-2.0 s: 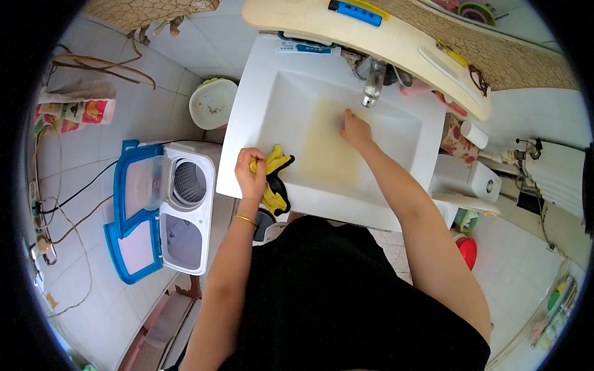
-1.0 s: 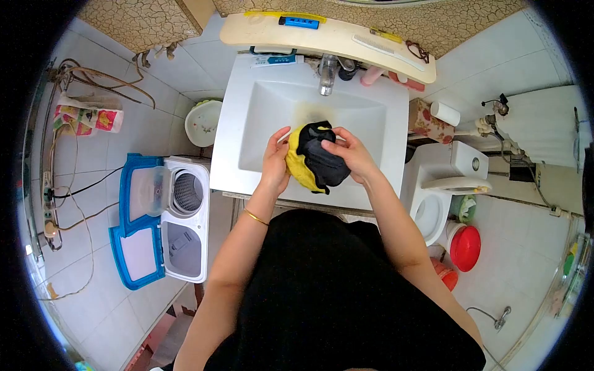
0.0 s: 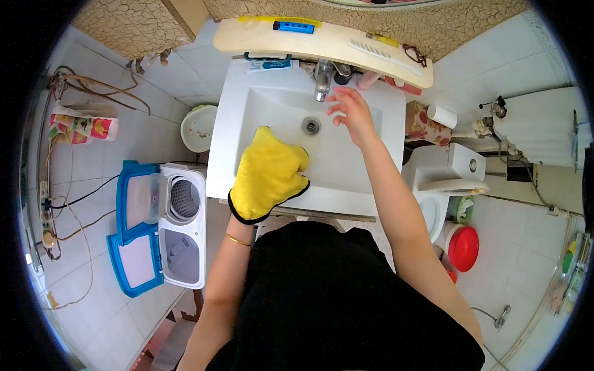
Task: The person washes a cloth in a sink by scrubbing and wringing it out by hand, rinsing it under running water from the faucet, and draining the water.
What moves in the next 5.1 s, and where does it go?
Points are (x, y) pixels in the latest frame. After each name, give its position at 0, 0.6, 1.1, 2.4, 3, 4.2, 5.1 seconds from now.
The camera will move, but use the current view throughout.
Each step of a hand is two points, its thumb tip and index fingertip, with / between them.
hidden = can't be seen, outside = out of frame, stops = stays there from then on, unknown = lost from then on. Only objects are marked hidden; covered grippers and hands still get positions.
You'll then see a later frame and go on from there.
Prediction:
yellow and black cloth: (267, 174) (240, 154) (233, 145) (242, 134) (285, 128) (299, 104) (299, 104)
left hand: (306, 177)/(297, 169) (277, 172)/(270, 160) (269, 164)/(263, 149) (258, 163)/(254, 147) (278, 138)/(289, 135) (308, 118)/(317, 121) (327, 114)/(326, 117)
right hand: (339, 96)/(335, 91) (335, 86)/(334, 81) (334, 78)/(332, 72) (314, 137)/(317, 124) (316, 122)/(308, 124) (311, 109)/(306, 116) (323, 108)/(314, 114)

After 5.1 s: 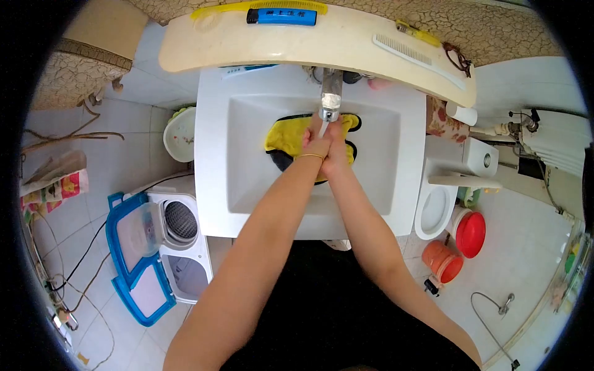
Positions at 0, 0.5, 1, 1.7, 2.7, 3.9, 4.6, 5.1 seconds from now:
yellow and black cloth: (297, 142) (297, 142) (303, 148) (306, 160) (354, 222) (346, 237) (335, 200) (312, 157)
left hand: (332, 122)/(331, 123) (291, 140)/(290, 132) (278, 159)/(264, 142) (276, 155)/(265, 147) (311, 138)/(331, 143) (319, 202)/(331, 162) (277, 171)/(271, 139) (306, 159)/(302, 136)
right hand: (329, 120)/(316, 124) (285, 113)/(283, 118) (329, 139)/(336, 120) (314, 152)/(318, 136) (305, 180)/(328, 155) (335, 193)/(334, 169) (355, 150)/(365, 124) (318, 158)/(318, 137)

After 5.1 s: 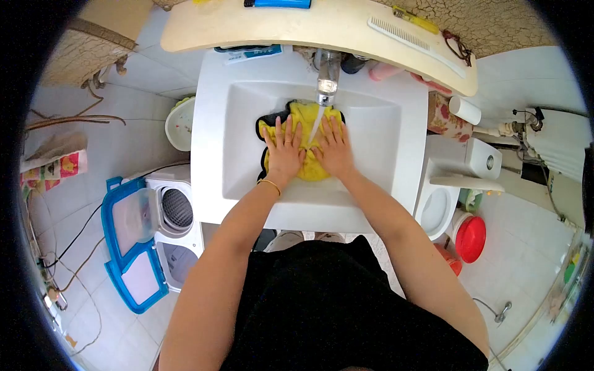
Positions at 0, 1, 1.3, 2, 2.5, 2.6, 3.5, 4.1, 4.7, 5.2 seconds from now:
yellow and black cloth: (304, 139) (300, 142) (305, 144) (301, 154) (303, 142) (305, 142) (339, 175) (322, 173) (342, 173) (356, 174)
left hand: (304, 149)/(300, 125) (291, 174)/(297, 162) (283, 157)/(279, 139) (311, 95)/(329, 53) (276, 161)/(272, 147) (284, 158)/(281, 149) (313, 162)/(339, 156) (299, 134)/(334, 141) (333, 163)/(340, 150) (378, 244)/(377, 243)
right hand: (316, 149)/(317, 127) (313, 160)/(310, 141) (320, 156)/(328, 139) (318, 168)/(311, 144) (327, 150)/(331, 130) (320, 156)/(325, 140) (375, 153)/(348, 140) (306, 192)/(321, 179) (362, 147)/(363, 150) (322, 140)/(333, 164)

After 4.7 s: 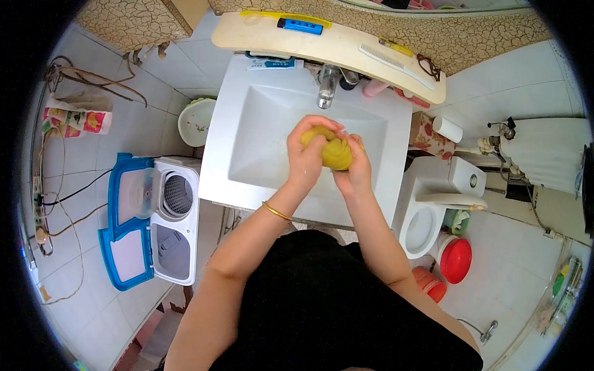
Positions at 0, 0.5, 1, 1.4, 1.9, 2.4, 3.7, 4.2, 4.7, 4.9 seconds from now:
yellow and black cloth: (331, 150) (341, 145) (332, 151) (326, 155) (307, 163) (335, 155) (299, 153) (302, 163) (317, 146) (309, 147)
left hand: (325, 139)/(331, 129) (356, 202)/(355, 198) (363, 197)/(360, 194) (351, 193)/(353, 189) (304, 145)/(296, 131) (305, 172)/(303, 155) (281, 161)/(273, 147) (282, 144)/(289, 153) (288, 128)/(313, 129) (292, 121)/(320, 127)
right hand: (348, 135)/(349, 138) (319, 121)/(325, 140) (301, 155)/(323, 164) (317, 139)/(315, 149) (334, 159)/(335, 148) (362, 131)/(354, 127) (306, 166)/(307, 140) (305, 162)/(304, 152) (325, 152)/(338, 125) (297, 163)/(319, 130)

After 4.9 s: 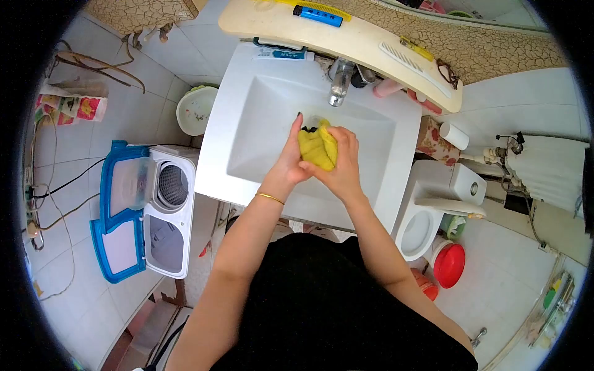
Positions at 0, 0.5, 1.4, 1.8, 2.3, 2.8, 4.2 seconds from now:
yellow and black cloth: (316, 147) (325, 140) (313, 161) (304, 143) (303, 138) (306, 141) (325, 139)
left hand: (300, 117)/(329, 126) (311, 115)/(324, 124) (262, 151)/(260, 143) (288, 160)/(278, 132) (303, 144)/(299, 122) (289, 144)/(282, 121) (312, 118)/(325, 122)
right hand: (304, 163)/(330, 129) (316, 132)/(326, 136) (350, 165)/(358, 157) (323, 150)/(328, 126) (310, 141)/(316, 124) (323, 156)/(319, 132) (307, 144)/(326, 129)

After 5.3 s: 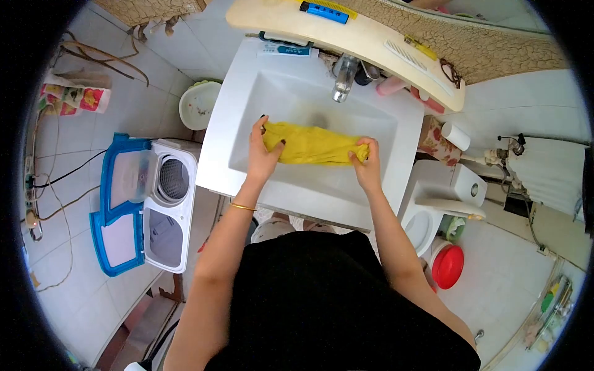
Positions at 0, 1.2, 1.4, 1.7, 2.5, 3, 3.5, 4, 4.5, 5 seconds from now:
yellow and black cloth: (314, 146) (322, 145) (317, 140) (296, 122) (282, 145) (338, 157) (349, 159) (354, 160) (352, 155) (343, 152)
left hand: (284, 143)/(267, 120) (260, 167)/(268, 160) (257, 170)/(267, 163) (250, 173)/(262, 164) (242, 148)/(229, 121) (279, 156)/(281, 134) (331, 143)/(339, 153) (328, 138)/(348, 136) (333, 132)/(360, 134) (320, 134)/(351, 154)
right hand: (348, 153)/(359, 140) (335, 165)/(335, 147) (316, 152)/(324, 130) (291, 128)/(296, 105) (291, 169)/(275, 165) (344, 170)/(347, 146) (352, 167)/(358, 156) (370, 144)/(371, 133) (381, 126)/(346, 122) (336, 145)/(347, 145)

